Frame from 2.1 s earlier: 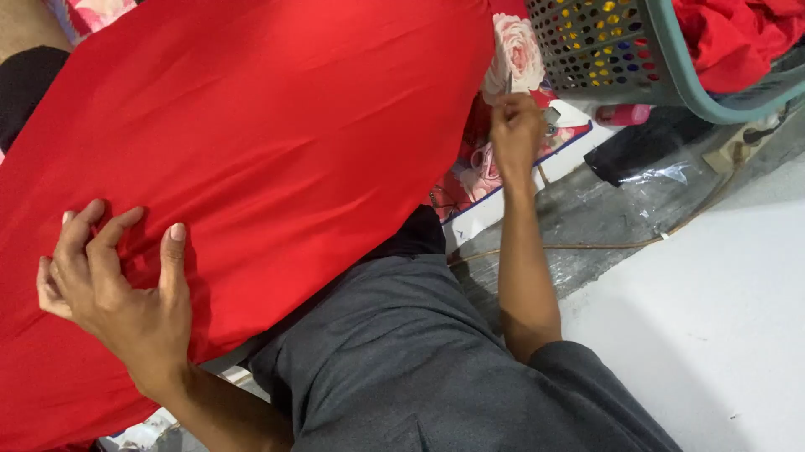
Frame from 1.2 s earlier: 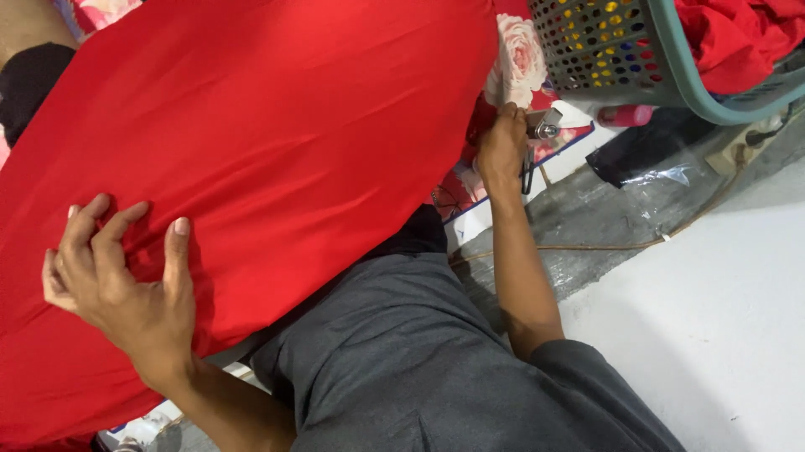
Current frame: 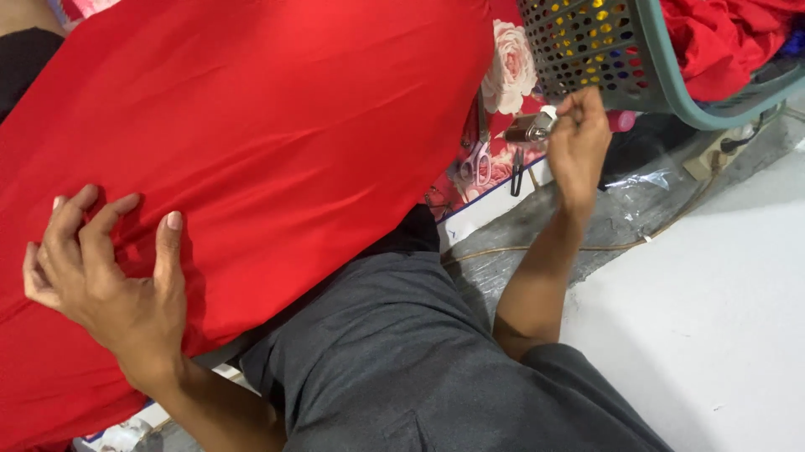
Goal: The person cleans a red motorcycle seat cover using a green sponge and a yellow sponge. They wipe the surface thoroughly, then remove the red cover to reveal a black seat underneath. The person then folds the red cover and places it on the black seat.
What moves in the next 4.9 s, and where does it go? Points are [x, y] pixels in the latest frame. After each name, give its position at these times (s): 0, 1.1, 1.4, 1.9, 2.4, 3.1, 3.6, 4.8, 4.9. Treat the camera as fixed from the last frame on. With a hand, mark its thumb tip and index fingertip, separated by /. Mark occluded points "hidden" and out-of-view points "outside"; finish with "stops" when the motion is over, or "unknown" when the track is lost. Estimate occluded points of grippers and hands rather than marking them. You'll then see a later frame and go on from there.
green sponge: hidden hidden hidden [618, 142] [418, 161] [417, 152] [433, 147] [421, 163] [416, 163]
brown and silver lighter: [531, 128] [623, 149] [616, 152] [597, 158] [558, 170] stops
left hand: [182, 206]/[136, 203] [193, 207]/[148, 204] [192, 208]/[148, 205] [177, 218]/[136, 212] [173, 217]/[129, 212] [172, 212]/[126, 208] stops
right hand: [573, 131]/[560, 112] [608, 148]/[611, 162] [613, 137]/[630, 155] [584, 153]/[605, 105] [408, 166]/[407, 144] [411, 151]/[418, 131] [434, 145]/[455, 136] [399, 166]/[403, 142] [395, 168]/[402, 144]

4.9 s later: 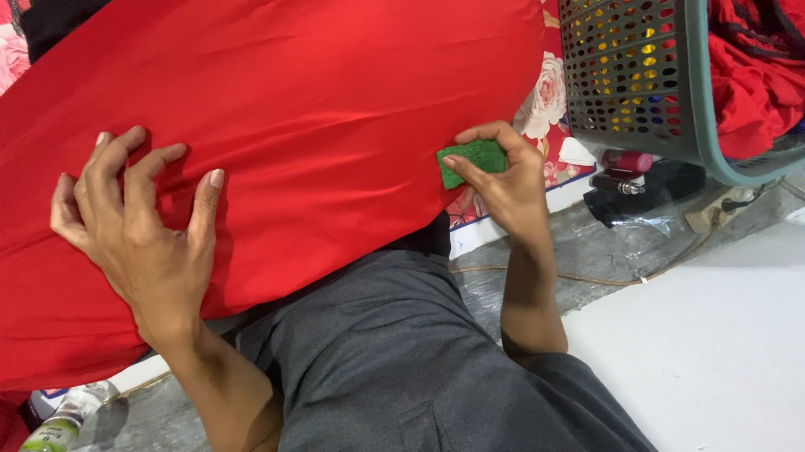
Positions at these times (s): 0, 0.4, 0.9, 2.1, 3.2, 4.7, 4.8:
green sponge: [470, 162] [472, 165] [473, 168] [473, 166] [471, 169] [493, 148] [554, 132]
right hand: [448, 163]/[460, 141] [449, 166]/[458, 145] [449, 169]/[460, 150] [454, 164]/[465, 146] [448, 159]/[462, 147] [469, 136]/[486, 125] [540, 107]/[557, 110]

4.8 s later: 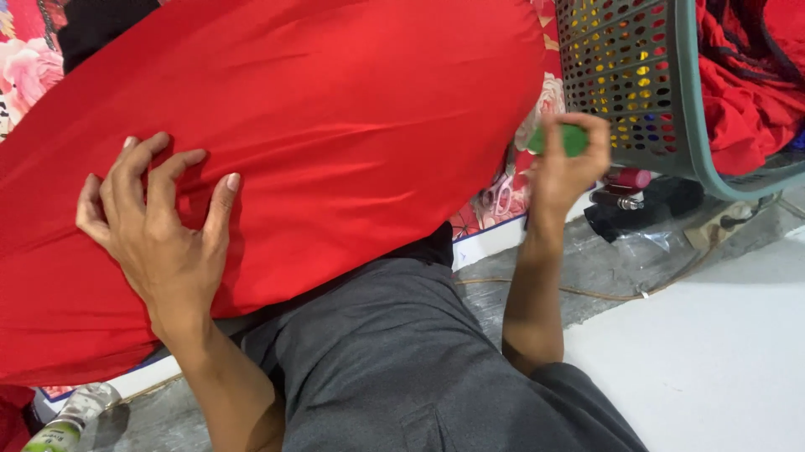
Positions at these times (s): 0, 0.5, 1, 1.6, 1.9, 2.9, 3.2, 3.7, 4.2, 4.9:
green sponge: [558, 139] [552, 162] [546, 184] stops
yellow sponge: hidden hidden hidden [535, 107] [431, 164] [483, 74] [526, 28] [412, 5] outside outside
right hand: [544, 115]/[560, 118] [534, 164]/[540, 159] [523, 141]/[524, 136] [533, 120]/[528, 130] [437, 182]/[435, 185] [490, 105]/[497, 88] [534, 53]/[528, 37] [438, 34]/[422, 17] outside outside

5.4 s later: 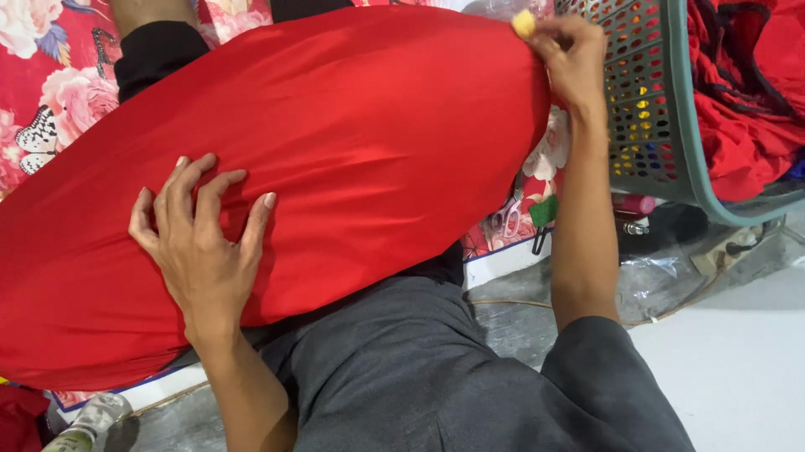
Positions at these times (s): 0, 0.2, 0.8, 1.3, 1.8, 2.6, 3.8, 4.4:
yellow sponge: [525, 24] [570, 32] [550, 93] [533, 137] [492, 190] [557, 135] [268, 156] [391, 37]
motorcycle seat with red cover: [274, 178] [274, 178] [274, 178] [274, 178] [274, 178] [274, 178] [274, 184] [248, 188]
left hand: [273, 196]/[239, 179] [272, 198]/[236, 181] [269, 196]/[238, 181] [267, 195]/[234, 180] [269, 195]/[233, 181] [269, 251]/[243, 228] [22, 290]/outside [53, 293]/[18, 288]
right hand: [536, 44]/[537, 29] [571, 42]/[579, 35] [548, 109]/[555, 99] [526, 155]/[533, 153] [486, 204]/[494, 206] [552, 149]/[571, 142] [283, 170]/[285, 153] [409, 52]/[395, 35]

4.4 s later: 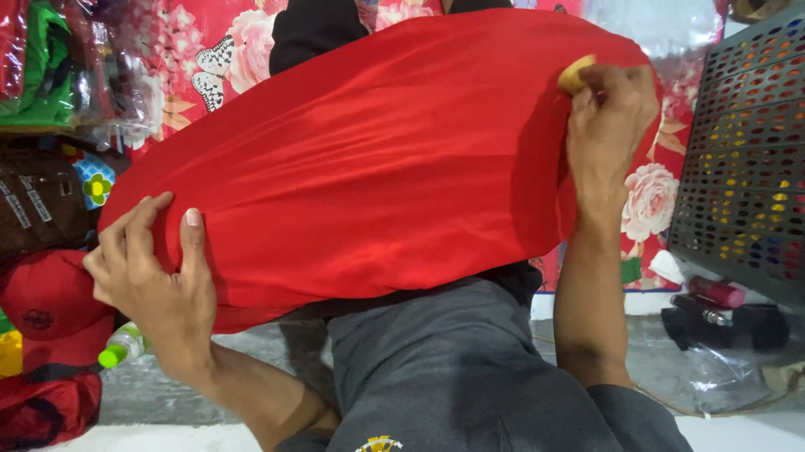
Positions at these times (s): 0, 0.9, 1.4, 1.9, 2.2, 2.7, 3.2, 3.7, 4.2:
yellow sponge: [577, 75] outside [407, 5] [335, 14] [260, 129] [329, 72] [338, 71] [264, 134] [197, 193]
motorcycle seat with red cover: [377, 169] [383, 183] [391, 184] [378, 180] [383, 177] [399, 141] [385, 142] [376, 143] [379, 148]
left hand: [196, 212]/[168, 197] [216, 204]/[178, 196] [132, 251]/[116, 239] [94, 278]/[119, 251] [109, 239]/[107, 217] [125, 154]/[130, 149] [259, 206]/[281, 217] [254, 234]/[253, 206] [265, 239]/[275, 220]
right hand: [588, 95]/[583, 75] [484, 34]/[481, 2] [468, 42]/[458, 46] [337, 19]/outside [294, 136]/[237, 109] [346, 78]/[325, 53] [352, 78]/[340, 55] [294, 145]/[273, 122] [234, 191]/[193, 189]

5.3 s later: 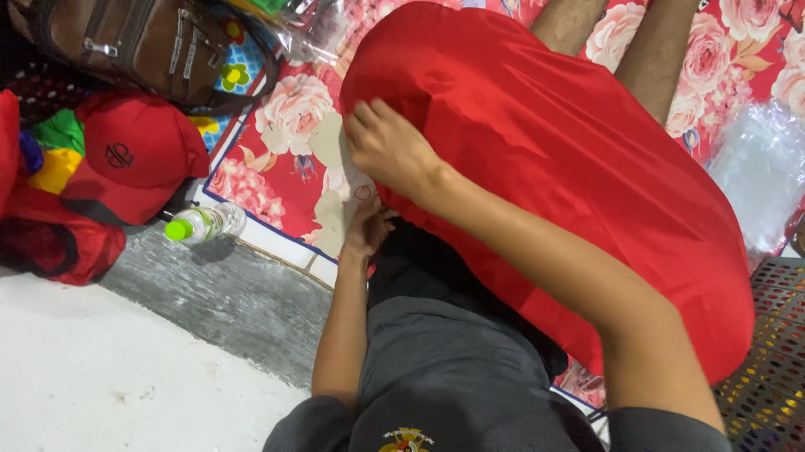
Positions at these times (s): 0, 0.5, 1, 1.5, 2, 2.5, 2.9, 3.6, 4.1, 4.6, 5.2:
yellow sponge: hidden hidden [330, 121] hidden hidden hidden outside [410, 2] outside outside outside
motorcycle seat with red cover: [547, 188] [547, 186] [541, 177] [544, 188] [528, 181] [527, 184] [526, 193] [524, 214] [546, 199] [569, 208] [541, 206]
left hand: [377, 200]/[389, 194] [383, 201]/[392, 193] [386, 199]/[397, 193] [391, 198]/[393, 205] [387, 204]/[381, 209] [378, 215]/[388, 213] [379, 220]/[387, 215] [374, 231]/[379, 224] [329, 50]/[327, 47] [472, 32]/[477, 26] [479, 14]/[467, 19]
right hand: [359, 130]/[360, 137] [332, 98]/[332, 96] [338, 126]/[339, 119] [382, 46]/[377, 49] [354, 1]/[353, 7] [314, 37]/[317, 43] outside [431, 8]/[421, 3] outside [641, 4]/outside outside

